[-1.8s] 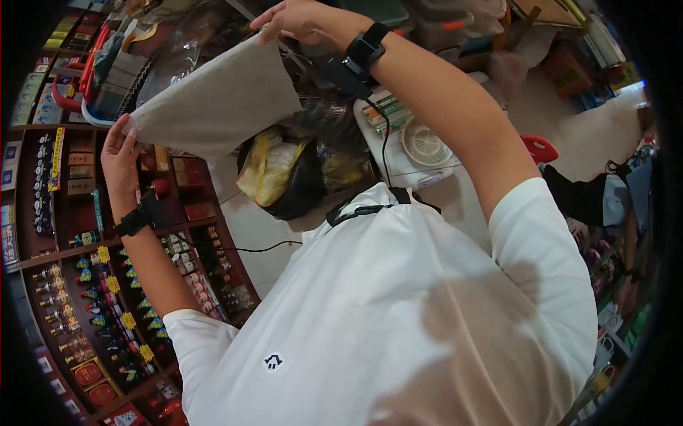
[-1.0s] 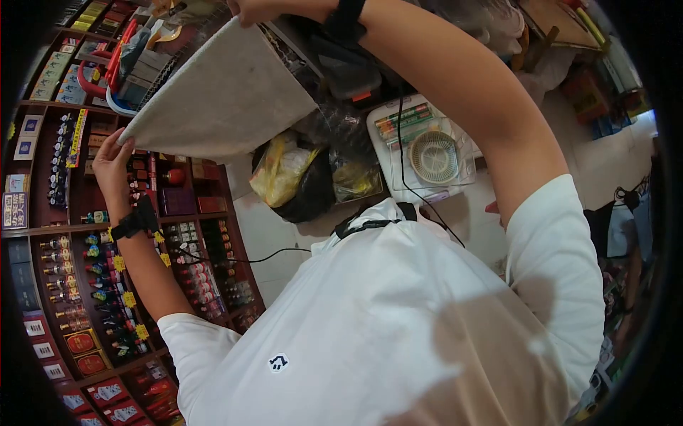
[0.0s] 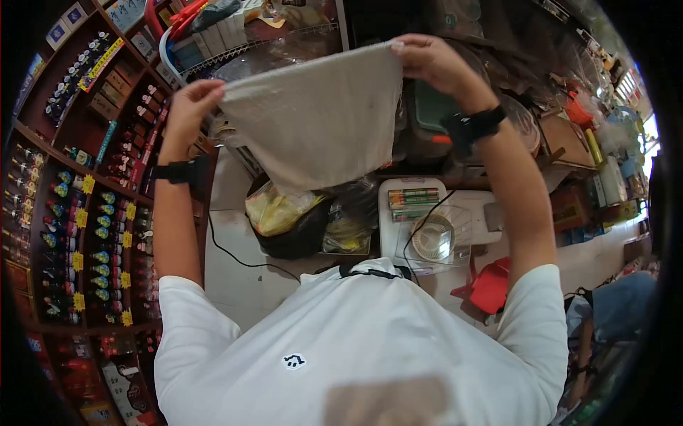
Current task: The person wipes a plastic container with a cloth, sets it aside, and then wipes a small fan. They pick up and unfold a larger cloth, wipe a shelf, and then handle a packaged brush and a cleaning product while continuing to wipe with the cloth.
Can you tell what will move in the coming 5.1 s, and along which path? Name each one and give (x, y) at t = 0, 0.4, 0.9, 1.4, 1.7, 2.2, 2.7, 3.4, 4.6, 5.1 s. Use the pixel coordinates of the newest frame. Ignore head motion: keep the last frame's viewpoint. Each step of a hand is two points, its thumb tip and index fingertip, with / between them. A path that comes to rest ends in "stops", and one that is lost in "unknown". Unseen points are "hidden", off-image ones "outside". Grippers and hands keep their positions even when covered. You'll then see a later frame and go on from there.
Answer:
light grey cloth: (318, 117) (328, 127) (325, 176) (341, 155) (345, 172) (371, 166) (425, 146) (406, 168) (388, 176) (402, 129)
left hand: (222, 92)/(223, 84) (270, 116)/(274, 121) (325, 144)/(326, 147) (330, 160)/(330, 154) (339, 154)/(337, 153) (342, 148)/(342, 146) (407, 104)/(406, 109) (360, 130)/(402, 147) (372, 180)/(372, 161) (368, 105)/(368, 89)
right hand: (395, 49)/(387, 47) (387, 95)/(386, 96) (330, 146)/(334, 148) (344, 183)/(346, 160) (363, 187)/(365, 172) (400, 169)/(402, 152) (450, 167)/(441, 141) (434, 150)/(418, 148) (413, 193)/(412, 174) (438, 126)/(429, 110)

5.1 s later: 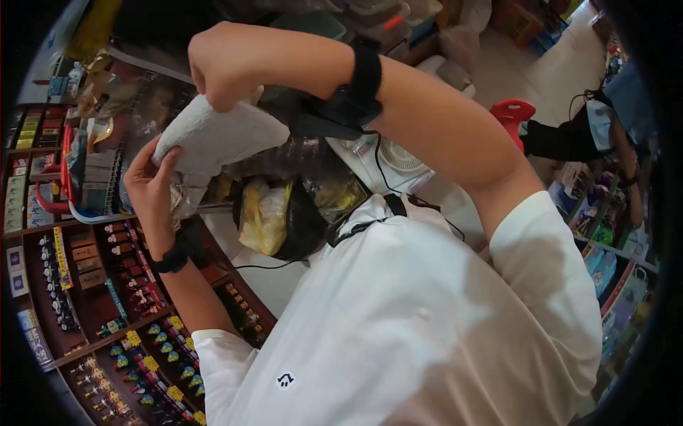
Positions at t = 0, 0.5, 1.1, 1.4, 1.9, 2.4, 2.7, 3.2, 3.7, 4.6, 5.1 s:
light grey cloth: (219, 135) (222, 133) (327, 157) (383, 87) (482, 172) (469, 207) (470, 198) (430, 184) (423, 172) (448, 179) (447, 177)
clear plastic bin: (406, 160) (406, 160) (406, 160) (406, 160) (406, 160) (396, 144) (375, 143) (252, 139) (138, 86) (138, 19) (129, 13)
left hand: (176, 150)/(167, 135) (163, 136)/(170, 126) (264, 147)/(268, 149) (267, 118)/(265, 133) (356, 169)/(350, 170) (375, 165)/(368, 157) (354, 174)/(348, 159) (267, 194)/(255, 163) (185, 110)/(174, 112) (178, 27)/(182, 29) (166, 21)/(172, 19)
right hand: (234, 102)/(219, 91) (213, 41)/(198, 80) (324, 142)/(316, 149) (402, 67)/(386, 70) (497, 162)/(490, 155) (486, 202)/(482, 194) (484, 188)/(479, 180) (444, 177)/(440, 168) (434, 164)/(429, 156) (459, 170)/(456, 164) (456, 168)/(454, 163)

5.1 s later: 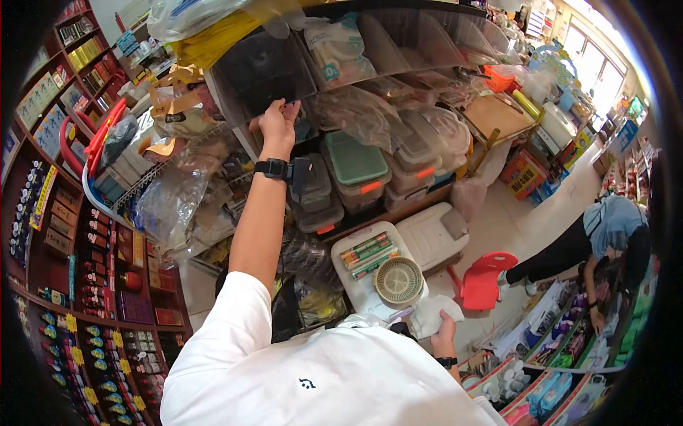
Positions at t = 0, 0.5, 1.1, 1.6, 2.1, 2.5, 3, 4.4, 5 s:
light grey cloth: (432, 315) (431, 316) (432, 316) (432, 316) (432, 317) (432, 316) (432, 320) (313, 122) (304, 126)
left hand: (277, 100)/(279, 99) (285, 99)/(273, 105) (284, 104)/(279, 107) (284, 87)/(260, 104) (282, 96)/(267, 106) (279, 92)/(265, 101) (280, 104)/(268, 112) (256, 87)/(261, 101) (237, 78)/(250, 70)
right hand: (442, 310)/(441, 305) (441, 312)/(440, 307) (440, 311)/(438, 307) (440, 312)/(440, 307) (440, 313)/(440, 308) (438, 311)/(438, 306) (438, 316)/(440, 309) (310, 99)/(309, 94) (305, 108)/(306, 104)

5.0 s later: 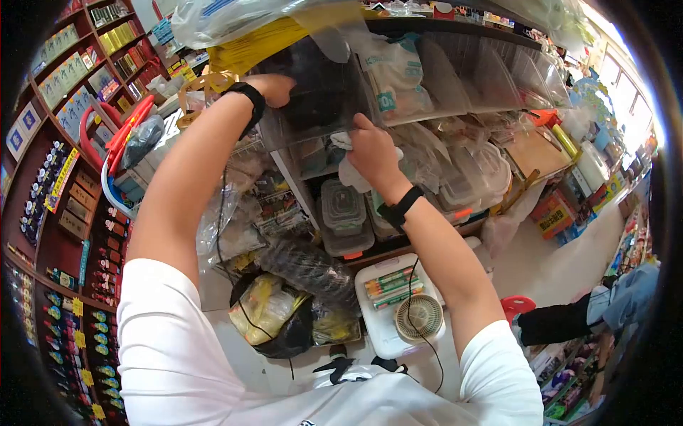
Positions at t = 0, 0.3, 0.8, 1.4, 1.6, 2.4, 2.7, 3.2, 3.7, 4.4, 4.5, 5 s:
light grey cloth: (353, 168) (359, 169) (362, 173) (366, 171) (405, 260) (446, 345) (457, 372) (443, 399) (443, 410) (444, 406) stops
clear plastic bin: (315, 98) (312, 96) (311, 100) (312, 96) (303, 105) stops
left hand: (279, 96)/(294, 87) (288, 79)/(306, 70) (285, 68)/(319, 62) (289, 93)/(307, 82) (306, 176)/(316, 158) (331, 332)/(330, 321) (377, 354)/(377, 351) (384, 319)/(380, 298) (389, 309)/(391, 285) (388, 301)/(390, 273) (387, 300)/(389, 271) (384, 295)/(388, 267)
right hand: (357, 147)/(359, 143) (360, 146)/(363, 145) (362, 148)/(363, 146) (379, 180)/(370, 168) (415, 256)/(415, 242) (468, 343)/(461, 337) (473, 371)/(467, 365) (461, 398)/(453, 394) (458, 411)/(454, 408) (458, 407)/(455, 405) (457, 405)/(455, 403) (460, 401)/(458, 399)

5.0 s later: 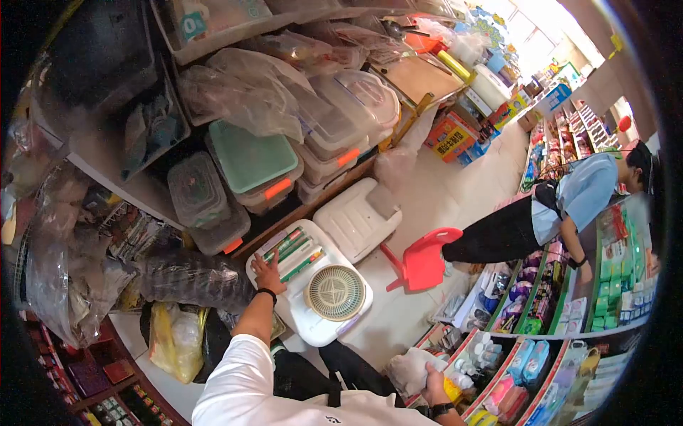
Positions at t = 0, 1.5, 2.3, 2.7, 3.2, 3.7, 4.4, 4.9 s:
light grey cloth: (413, 371) (399, 346) (379, 331) (398, 340) (398, 322) (407, 320) (407, 341) (406, 352)
pair of green plastic wrap rolls: (284, 248) (233, 264) (62, 102) (85, 89) (80, 104) (70, 114) stops
green plastic wrap roll: (302, 265) (302, 265) (302, 265) (302, 265) (302, 265) (302, 265) (296, 275) (273, 284)
left hand: (284, 285)/(275, 250) (250, 326)/(223, 313) (35, 159)/(36, 159) (87, 89)/(75, 97) (46, 93)/(40, 85) (284, 320)/(284, 308) (283, 314)/(287, 303) (270, 314)/(269, 309)
right hand: (428, 364)/(425, 361) (413, 337)/(402, 334) (391, 320)/(386, 313) (411, 329)/(406, 326) (407, 310)/(405, 307) (422, 309)/(414, 307) (422, 331)/(416, 329) (420, 342)/(408, 338)

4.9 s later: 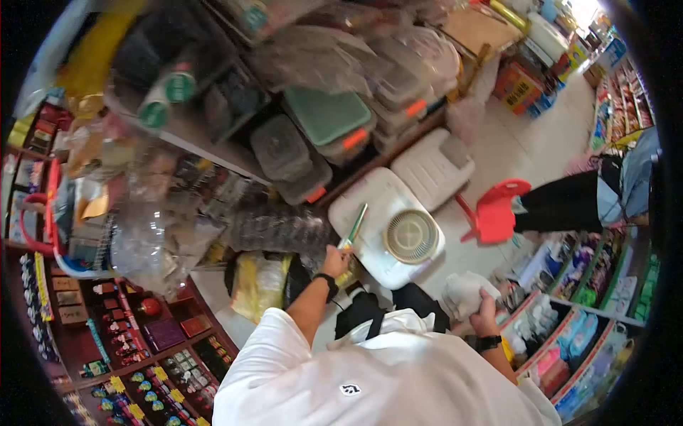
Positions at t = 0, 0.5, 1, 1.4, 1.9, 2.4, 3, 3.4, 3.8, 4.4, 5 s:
light grey cloth: (467, 294) (436, 266) (433, 274) (446, 274) (450, 272) (475, 250) (468, 260) (451, 265) (453, 281) (427, 280) (429, 287)
green plastic wrap roll: (353, 228) (234, 192) (153, 79) (204, 58) (197, 66) (197, 68) (197, 68) (197, 68) (197, 68) hidden hidden
left hand: (348, 253)/(349, 249) (212, 333)/(214, 313) (122, 100)/(133, 87) (220, 75)/(186, 53) (214, 77)/(179, 52) (348, 239)/(342, 231) (342, 338)/(338, 338) (320, 302)/(320, 298) unknown
right hand: (480, 285)/(470, 281) (451, 258)/(441, 253) (447, 265)/(437, 259) (461, 268)/(452, 262) (463, 264)/(455, 259) (495, 251)/(481, 243) (492, 247)/(472, 243) (466, 250)/(450, 251) (465, 270)/(453, 271) (439, 269)/(427, 268) (442, 273)/(430, 271)

